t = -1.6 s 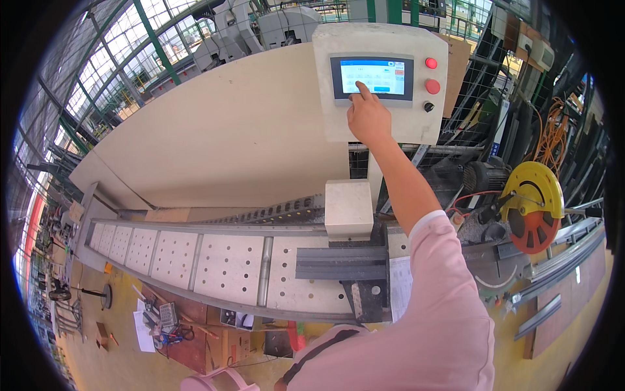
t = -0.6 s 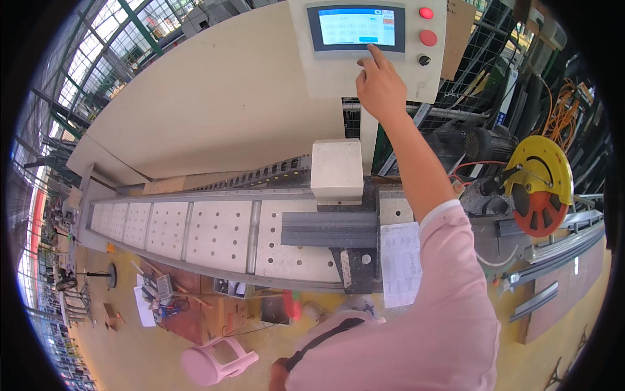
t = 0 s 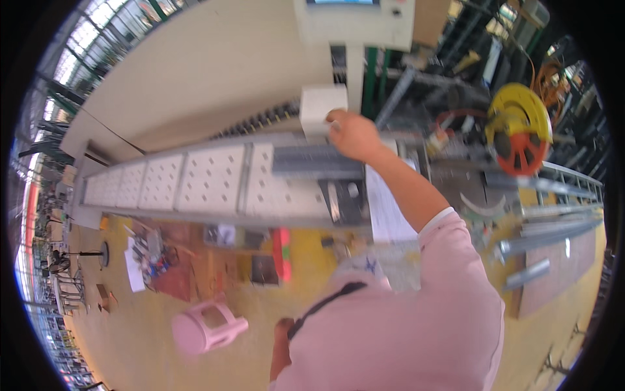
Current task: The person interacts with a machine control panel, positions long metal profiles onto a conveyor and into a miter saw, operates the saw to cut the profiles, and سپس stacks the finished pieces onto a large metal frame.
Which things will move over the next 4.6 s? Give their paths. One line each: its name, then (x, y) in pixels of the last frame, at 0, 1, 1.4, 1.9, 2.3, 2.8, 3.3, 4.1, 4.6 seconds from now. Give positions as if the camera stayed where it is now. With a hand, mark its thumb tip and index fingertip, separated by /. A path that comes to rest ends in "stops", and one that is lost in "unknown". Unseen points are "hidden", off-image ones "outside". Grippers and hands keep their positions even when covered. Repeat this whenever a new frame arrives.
gray metal profile: (532, 184) (532, 184) (527, 187) (514, 201) (473, 196) (446, 188) (434, 184) (463, 179) (439, 179)
left hand: (292, 320)/(291, 321) (337, 320)/(336, 322) (421, 267)/(417, 267) (469, 210)/(467, 213) (371, 202)/(371, 202) (384, 187)/(387, 188) (345, 188)/(348, 187) (410, 187)/(412, 187) (431, 184)/(432, 189)
right hand: (334, 128)/(332, 123) (480, 242)/(476, 242) (512, 186)/(509, 187) (489, 208)/(490, 213) (510, 199)/(509, 201) (465, 194)/(462, 197) (484, 195)/(482, 195) (494, 188)/(491, 190) (497, 187)/(496, 190)

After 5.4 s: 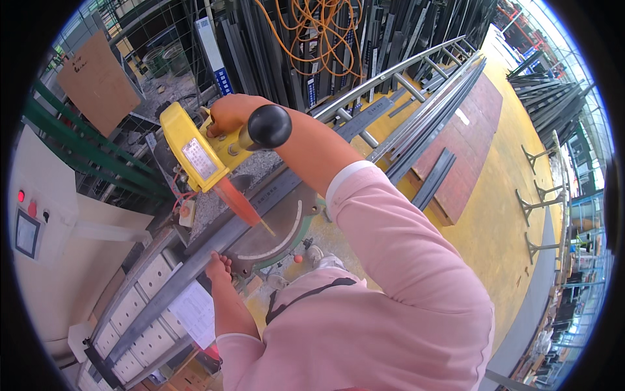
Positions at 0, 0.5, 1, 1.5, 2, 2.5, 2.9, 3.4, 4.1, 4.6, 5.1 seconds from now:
yellow miter saw head with handle: (198, 154) (198, 154) (198, 154) (255, 187) (250, 185) (214, 170) (206, 151) stops
gray metal profile: (229, 233) (208, 251) (206, 255) (203, 257) (206, 252) (156, 314) (173, 365) (189, 383) (153, 351) (171, 329) (171, 329)
short gray metal profile offcut: hidden hidden hidden hidden hidden (315, 153) (315, 153) (315, 153) (315, 153) (315, 153) (336, 143)
left hand: (212, 251)/(221, 256) (215, 247)/(223, 253) (216, 244)/(226, 248) (218, 244)/(223, 248) (211, 246)/(217, 249) (220, 253)/(218, 255) (201, 315)/(203, 309) (215, 331)/(215, 324) (189, 314)/(190, 313) (206, 334)/(206, 333) (305, 349)/(305, 347)
right hand: (211, 136)/(221, 128) (213, 118)/(214, 106) (195, 145)/(189, 103) (334, 263)/(325, 235) (326, 267)/(320, 245) (324, 179)/(310, 168) (284, 293)/(258, 276) (302, 283)/(272, 277) (262, 312)/(244, 301) (307, 209)/(306, 213) (297, 189)/(296, 188)

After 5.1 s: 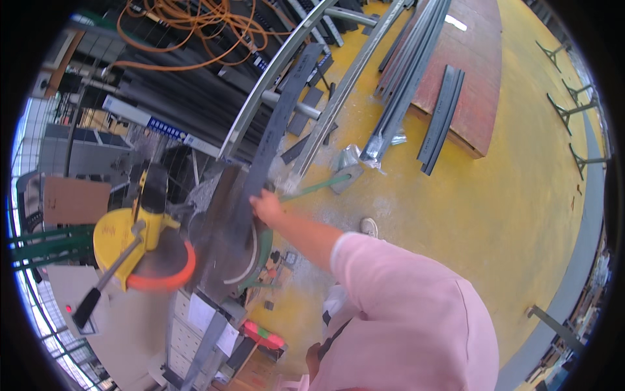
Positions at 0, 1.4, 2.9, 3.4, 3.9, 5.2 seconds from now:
short gray metal profile offcut: (273, 132) (440, 103) stops
long gray metal profile: hidden (403, 106) (439, 126) (410, 104) (403, 27) (283, 205)
left hand: (316, 345)/(318, 342) (395, 179)/(394, 181) (226, 342)/(219, 331) (162, 275)/(158, 271) (145, 235)/(143, 235) (235, 323)/(233, 315)
right hand: (253, 200)/(256, 197) (393, 135)/(396, 137) (434, 111)/(411, 114) (402, 112)/(370, 118) outside (291, 188)/(272, 161)

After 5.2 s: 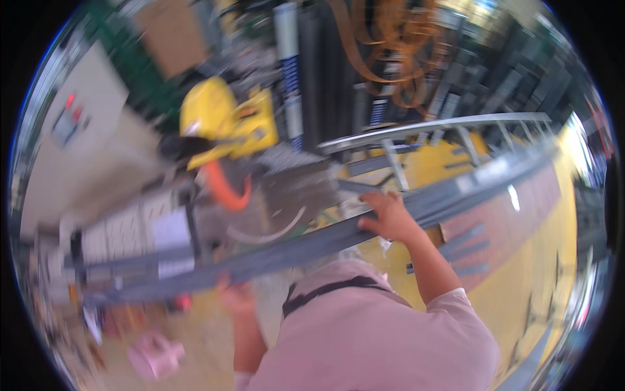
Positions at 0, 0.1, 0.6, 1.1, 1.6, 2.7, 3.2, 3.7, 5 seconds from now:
yellow miter saw head with handle: (217, 127) (217, 127) (217, 127) (217, 127) (217, 127) (217, 127) (245, 174) (254, 186) (212, 136)
long gray metal profile: (356, 230) (337, 238) (367, 207) (374, 169) (378, 168) (364, 169) (328, 162) (326, 171) (369, 168)
left hand: (220, 275)/(222, 266) (262, 265)/(267, 256) (258, 246)/(261, 246) (306, 193)/(314, 197) (307, 192)/(319, 201) (308, 186)/(321, 195) (310, 181)/(324, 189) (312, 185)/(320, 186) (238, 213)/(241, 217)
right hand: (369, 224)/(370, 196) (334, 258)/(322, 226) (428, 200)/(417, 177) (393, 180)/(382, 157) (391, 176)/(378, 158) (298, 125)/(275, 114) (296, 292)/(281, 290) (306, 295)/(299, 287) (417, 159)/(410, 161)

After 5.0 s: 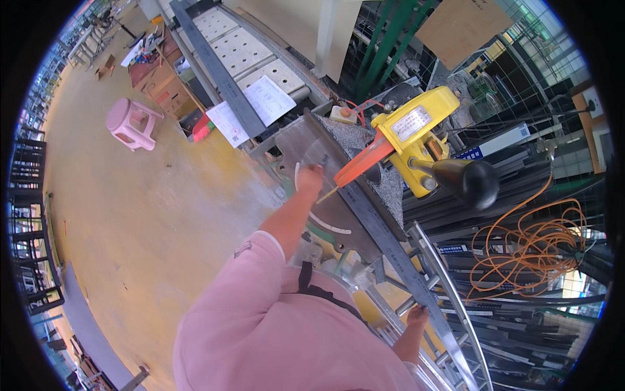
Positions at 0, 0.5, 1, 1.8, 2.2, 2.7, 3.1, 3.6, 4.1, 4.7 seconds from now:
yellow miter saw head with handle: (410, 127) (410, 127) (410, 127) (410, 127) (410, 127) (410, 127) (393, 125) (372, 179) (394, 153) (421, 148)
long gray metal profile: (408, 274) (397, 255) (337, 174) (336, 184) (334, 178) (339, 183) (342, 181) (384, 237) (382, 231) (385, 249)
left hand: (318, 165)/(316, 169) (286, 134)/(284, 136) (287, 116)/(288, 119) (309, 153)/(310, 159) (308, 148)/(306, 159) (308, 145)/(304, 153) (310, 144)/(308, 151) (308, 140)/(305, 146) (307, 136)/(307, 137) (276, 176)/(276, 176)
right hand: (427, 308)/(423, 303) (410, 282)/(408, 279) (345, 194)/(340, 193) (389, 256)/(384, 252) (385, 252)/(381, 247) (393, 245)/(383, 250) (419, 290)/(409, 229) (272, 251)/(274, 252) (290, 255)/(308, 260) (278, 226)/(295, 199)

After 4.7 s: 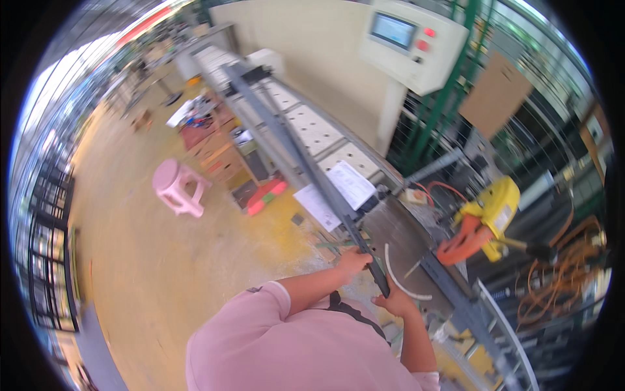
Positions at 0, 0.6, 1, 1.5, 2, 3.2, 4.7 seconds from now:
gray metal profile: (283, 142) (272, 139) (260, 124) (247, 134) (236, 134) (167, 184) (183, 187)
gray metal profile section: (314, 171) (262, 120) (243, 94) (229, 106) (231, 112) (164, 176) (186, 186)
left hand: (366, 256)/(364, 256) (287, 162)/(288, 166) (279, 147)/(279, 152) (261, 138)/(272, 133) (244, 136)/(252, 129) (218, 227)/(223, 232) (284, 261)/(283, 264)
right hand: (376, 298)/(386, 274) (368, 287)/(373, 261) (335, 233)/(340, 208) (313, 217)/(324, 194) (286, 232)/(305, 207) (220, 242)/(221, 222) (445, 318)/(442, 316)

